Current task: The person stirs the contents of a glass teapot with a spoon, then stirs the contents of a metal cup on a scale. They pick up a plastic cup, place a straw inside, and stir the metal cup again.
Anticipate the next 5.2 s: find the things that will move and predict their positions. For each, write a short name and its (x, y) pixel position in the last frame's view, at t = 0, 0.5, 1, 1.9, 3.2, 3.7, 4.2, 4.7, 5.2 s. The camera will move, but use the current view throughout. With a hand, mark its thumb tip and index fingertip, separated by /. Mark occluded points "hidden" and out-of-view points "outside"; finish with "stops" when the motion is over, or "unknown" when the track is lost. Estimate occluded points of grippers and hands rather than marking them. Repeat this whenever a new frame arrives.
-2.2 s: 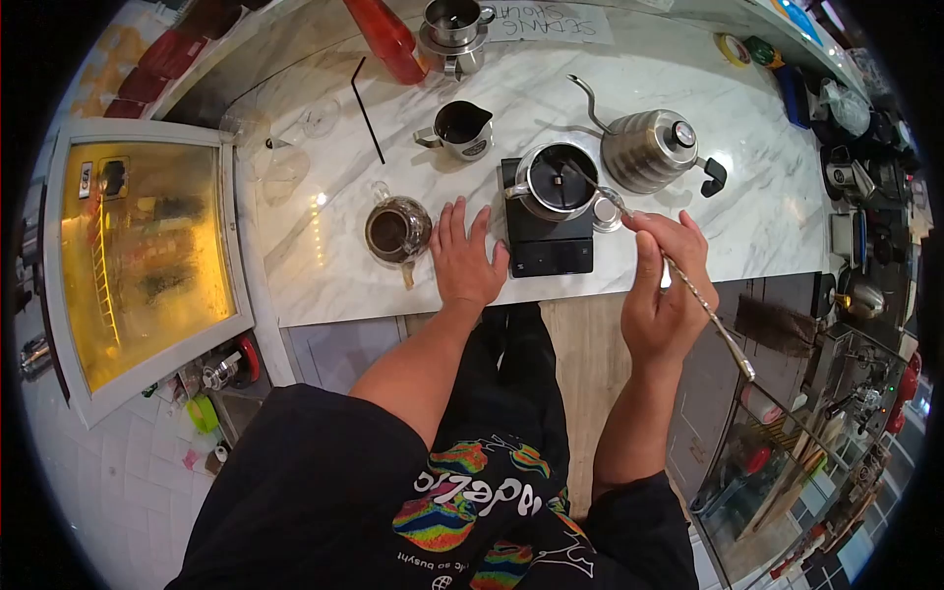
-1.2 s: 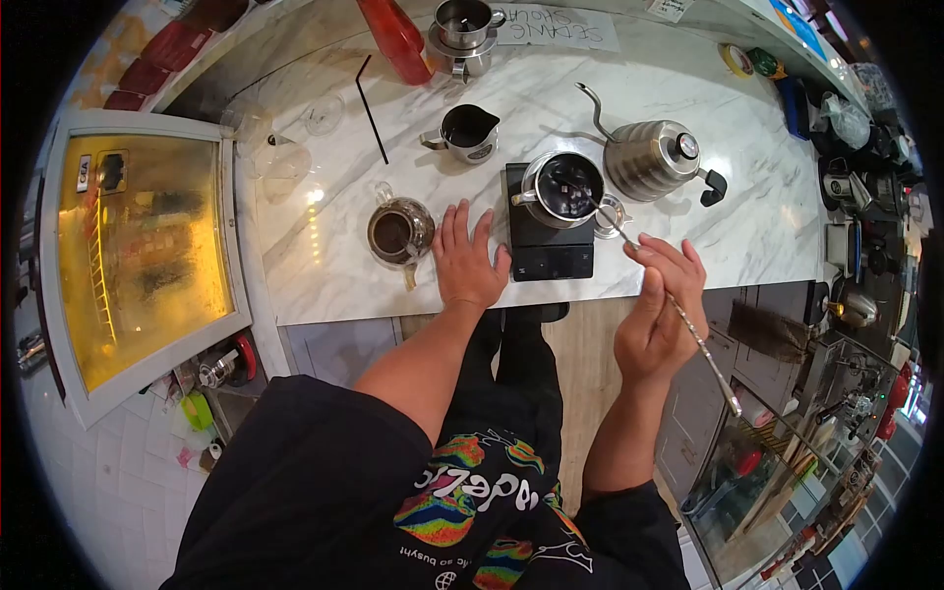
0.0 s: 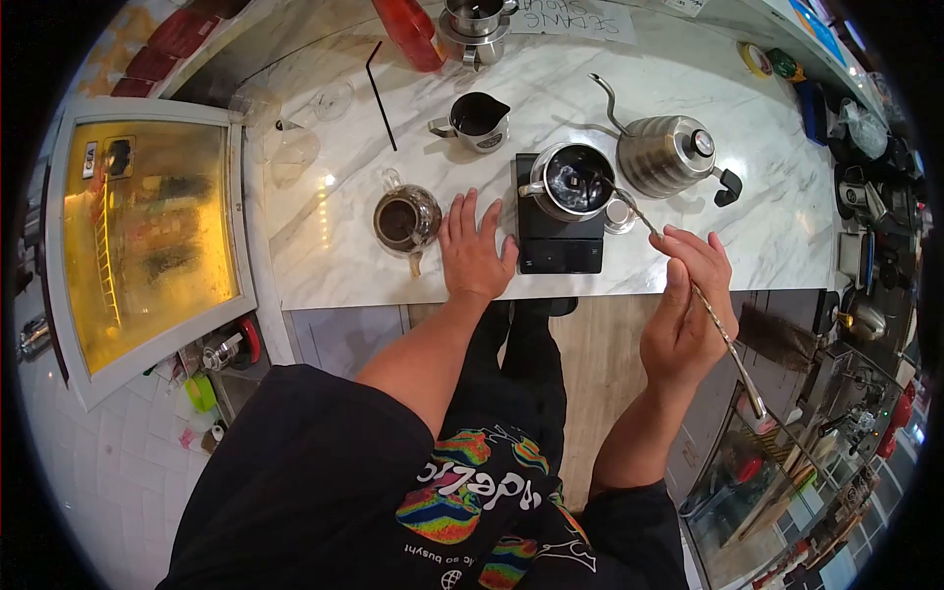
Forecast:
long twisted metal bar spoon: (679, 265) (706, 238) (696, 191) (682, 220) (676, 202) (700, 177) (665, 246) (701, 200) (691, 196)
right hand: (667, 253)/(663, 243) (670, 222)/(676, 212) (662, 184)/(675, 178) (650, 205)/(662, 207) (689, 176)/(679, 174) (740, 177)/(731, 164) (704, 248)/(684, 235) (765, 206)/(748, 184) (747, 194)/(742, 189)

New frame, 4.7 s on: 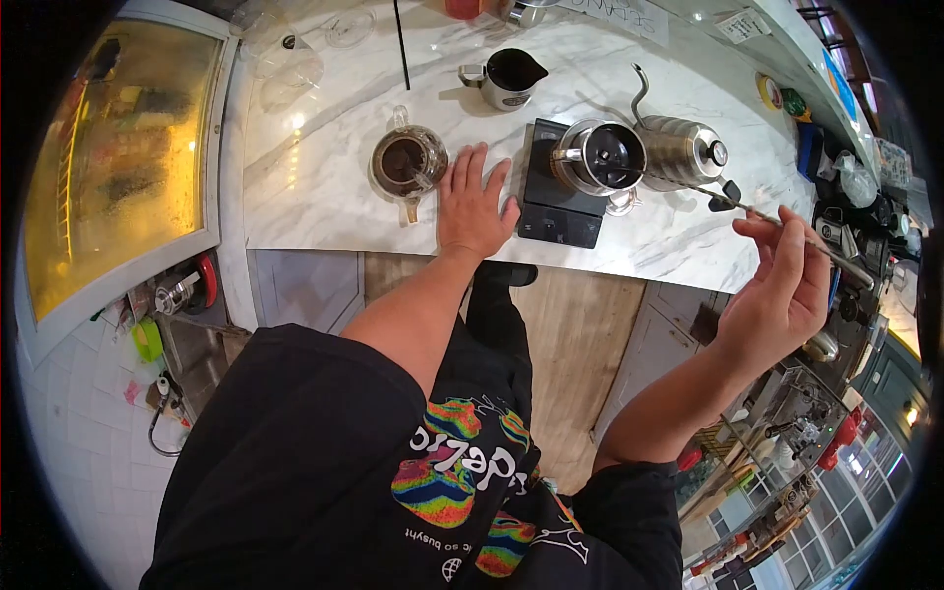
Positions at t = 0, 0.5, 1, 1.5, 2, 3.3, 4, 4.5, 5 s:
long twisted metal bar spoon: (742, 206) (738, 201) (742, 205) (703, 239) (700, 243) (700, 240) (687, 246) (695, 242) (704, 257)
right hand: (794, 227)/(782, 206) (786, 214)/(780, 208) (806, 237)/(801, 233) (758, 292)/(759, 291) (738, 297)/(746, 295) (738, 296)/(739, 290) (728, 303)/(725, 296) (732, 298)/(732, 295) (736, 308)/(737, 302)

